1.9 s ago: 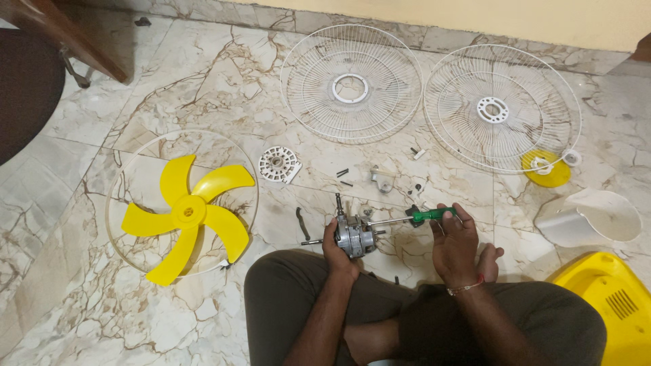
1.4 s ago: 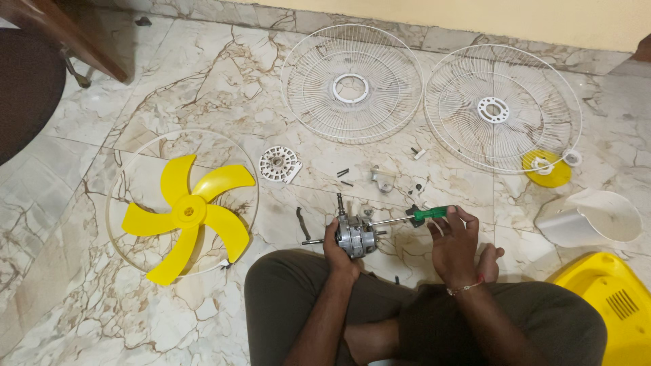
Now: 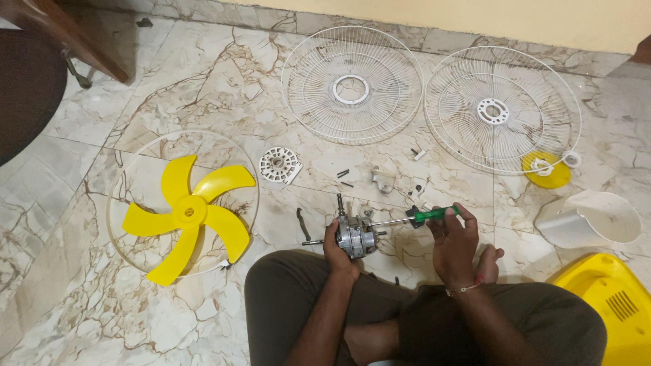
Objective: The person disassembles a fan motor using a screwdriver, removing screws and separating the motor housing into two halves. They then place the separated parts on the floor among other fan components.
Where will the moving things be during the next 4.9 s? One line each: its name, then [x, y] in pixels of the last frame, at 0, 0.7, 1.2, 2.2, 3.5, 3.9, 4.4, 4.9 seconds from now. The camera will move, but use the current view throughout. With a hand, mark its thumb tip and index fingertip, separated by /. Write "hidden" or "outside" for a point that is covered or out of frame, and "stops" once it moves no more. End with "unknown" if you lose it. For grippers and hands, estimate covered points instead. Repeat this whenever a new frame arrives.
green-handled screwdriver: [421, 216] [405, 231] [401, 234] [401, 234] [417, 226] [413, 209] [380, 187] [387, 191]
motor front housing with rotor shaft: [346, 237] [352, 239] [354, 239] [355, 240] [348, 240] [329, 238] [329, 234] [332, 226]
silver motor rear cover: [366, 239] [374, 243] [375, 243] [375, 244] [370, 240] [353, 234] [349, 231] [345, 228]
square brown motor stator: [356, 239] [362, 242] [364, 242] [365, 243] [359, 241] [341, 238] [336, 235] [338, 227]
dark motor screw: hidden hidden hidden hidden [383, 224] [383, 210] [352, 186] [351, 185]
left hand: [333, 221]/[343, 219] [343, 221]/[356, 221] [345, 222]/[355, 222] [346, 222]/[356, 222] [338, 222]/[349, 220] [317, 223]/[326, 220] [315, 221]/[332, 210] [309, 218]/[336, 200]
right hand: [452, 212]/[457, 204] [385, 232]/[388, 233] [381, 236]/[382, 233] [382, 236]/[381, 239] [396, 227]/[394, 225] [395, 209]/[393, 210] [366, 186]/[369, 189] [369, 186]/[370, 192]

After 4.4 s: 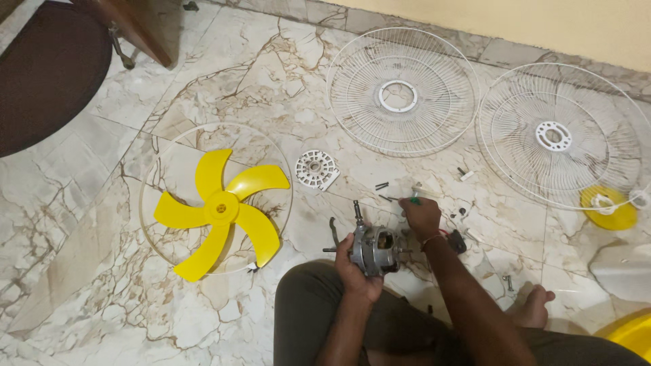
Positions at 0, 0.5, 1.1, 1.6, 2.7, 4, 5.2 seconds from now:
green-handled screwdriver: [415, 202] [424, 209] [435, 264] [431, 269] [438, 274] [451, 265] [456, 267]
motor front housing with rotor shaft: [362, 250] [369, 244] [380, 250] [376, 254] [379, 255] [391, 253] [377, 251]
silver motor rear cover: [384, 250] [382, 248] [392, 252] [389, 256] [395, 258] [417, 263] [416, 258]
square brown motor stator: [370, 252] [375, 246] [384, 252] [381, 255] [385, 257] [403, 259] [389, 254]
left hand: [349, 235]/[368, 225] [346, 233]/[375, 217] [361, 235]/[384, 229] [358, 239]/[381, 231] [360, 240]/[385, 232] [403, 254]/[385, 228] [385, 247]/[370, 225]
right hand: [400, 200]/[403, 203] [406, 201]/[405, 207] [408, 261]/[410, 250] [410, 264]/[411, 257] [416, 263]/[417, 258] [432, 258]/[431, 271] [433, 264]/[433, 244]

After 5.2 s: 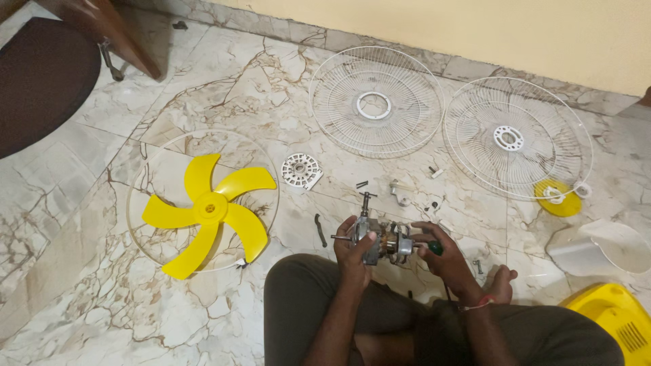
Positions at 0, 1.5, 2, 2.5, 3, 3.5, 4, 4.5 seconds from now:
green-handled screwdriver: [436, 250] [431, 283] [421, 289] [443, 241] [429, 250] [436, 246] [450, 251] [438, 251]
motor front housing with rotor shaft: [364, 240] [346, 235] [343, 232] [340, 231] [343, 231] [356, 236] [367, 242] [368, 242]
silver motor rear cover: [401, 244] [445, 241] [440, 246] [418, 232] [415, 250] stops
square brown motor stator: [375, 242] [354, 233] [350, 230] [347, 228] [352, 229] [366, 236] [379, 243] [379, 245]
left hand: [372, 234]/[356, 216] [325, 224]/[354, 210] [319, 224]/[352, 209] [318, 223]/[350, 208] [322, 223]/[354, 209] [343, 224]/[363, 214] [363, 229]/[380, 217] [368, 234]/[382, 219]
right hand: [416, 248]/[415, 231] [461, 246]/[426, 233] [451, 249]/[417, 237] [418, 247]/[421, 220] [414, 258]/[423, 242] [416, 248]/[423, 233] [423, 253]/[422, 251] [411, 255]/[412, 255]

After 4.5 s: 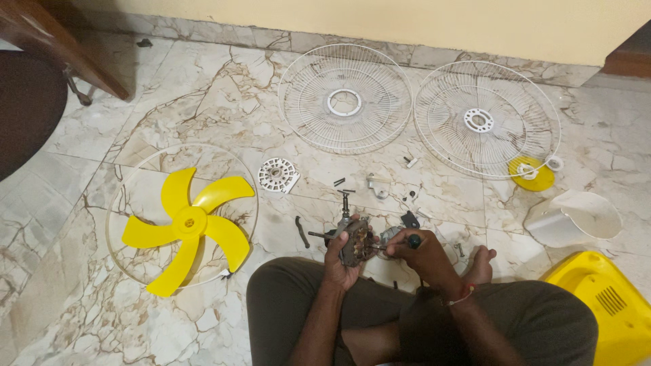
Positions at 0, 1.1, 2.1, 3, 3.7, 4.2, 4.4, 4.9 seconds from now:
green-handled screwdriver: [414, 242] [415, 246] [411, 242] [432, 244] [414, 264] [473, 226] [491, 215] [463, 196]
motor front housing with rotor shaft: [345, 241] [349, 234] [350, 228] [329, 228] [338, 228] [331, 227] [336, 225] [341, 227]
square brown motor stator: [356, 243] [366, 239] [382, 241] [411, 232] [417, 228] [472, 189] [467, 193] [450, 196]
left hand: [344, 233]/[358, 216] [366, 242]/[360, 218] [358, 236]/[348, 213] [310, 224]/[329, 213] [320, 221]/[337, 212] [313, 219]/[333, 213] [319, 219]/[337, 213] [322, 221]/[341, 212]
right hand: [389, 249]/[390, 249] [393, 243]/[390, 246] [385, 255]/[389, 226] [431, 241]/[416, 229] [444, 240]/[425, 228] [498, 198]/[474, 187] [480, 197]/[480, 187] [440, 210]/[462, 189]

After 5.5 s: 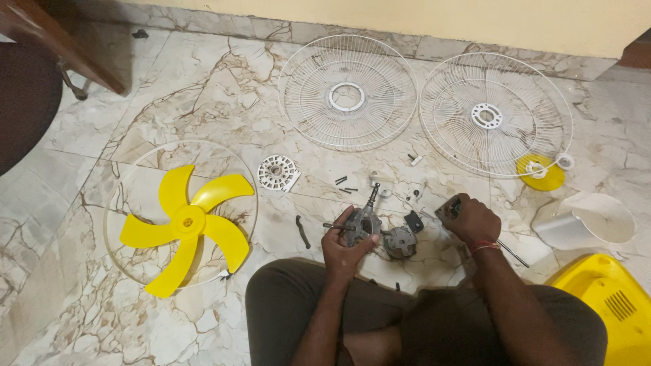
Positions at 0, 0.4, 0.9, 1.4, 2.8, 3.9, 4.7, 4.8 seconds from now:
green-handled screwdriver: [478, 226] [448, 213] [409, 238] [406, 238] [401, 244] [405, 245] stops
motor front housing with rotor shaft: [361, 227] [360, 227] [363, 227] [379, 241] [354, 226] [352, 225] [374, 238] [374, 238]
left hand: [374, 239]/[355, 210] [367, 235]/[352, 210] [371, 235]/[355, 208] [401, 258]/[366, 215] [339, 219]/[351, 210] [342, 220]/[338, 207] [396, 257]/[368, 213] [396, 257]/[369, 212]
right hand: [446, 222]/[458, 203] [422, 211]/[428, 202] [389, 239]/[388, 237] [392, 245]/[390, 235] [381, 237]/[381, 235] [386, 240]/[387, 237] [394, 248]/[385, 237] [395, 249]/[386, 240]

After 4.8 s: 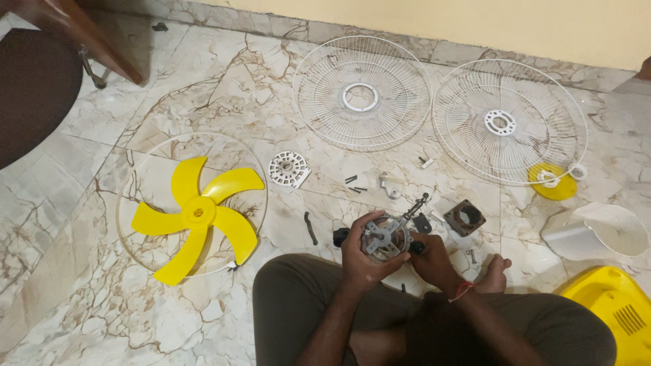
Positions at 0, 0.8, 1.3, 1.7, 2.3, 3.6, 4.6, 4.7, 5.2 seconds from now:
green-handled screwdriver: [417, 247] [422, 247] [419, 253] [427, 250] [421, 241] [426, 238] [415, 255] [416, 254] [412, 260]
motor front housing with rotor shaft: [384, 238] [366, 232] [370, 233] [372, 230] [369, 229] [389, 240] [371, 229] stops
left hand: [408, 256]/[381, 211] [342, 221]/[371, 216] [344, 219]/[373, 219] [360, 225]/[376, 213] [353, 218]/[366, 206] [386, 255]/[385, 220] [343, 229]/[374, 216] [342, 224]/[378, 217] [349, 222]/[380, 218]
right hand: [405, 250]/[397, 241] [397, 241]/[401, 242] [395, 245]/[400, 244] [405, 243]/[408, 241] [400, 238]/[401, 237] [407, 233]/[403, 237] [392, 252]/[400, 252] [394, 249]/[401, 250] [392, 254]/[398, 247]

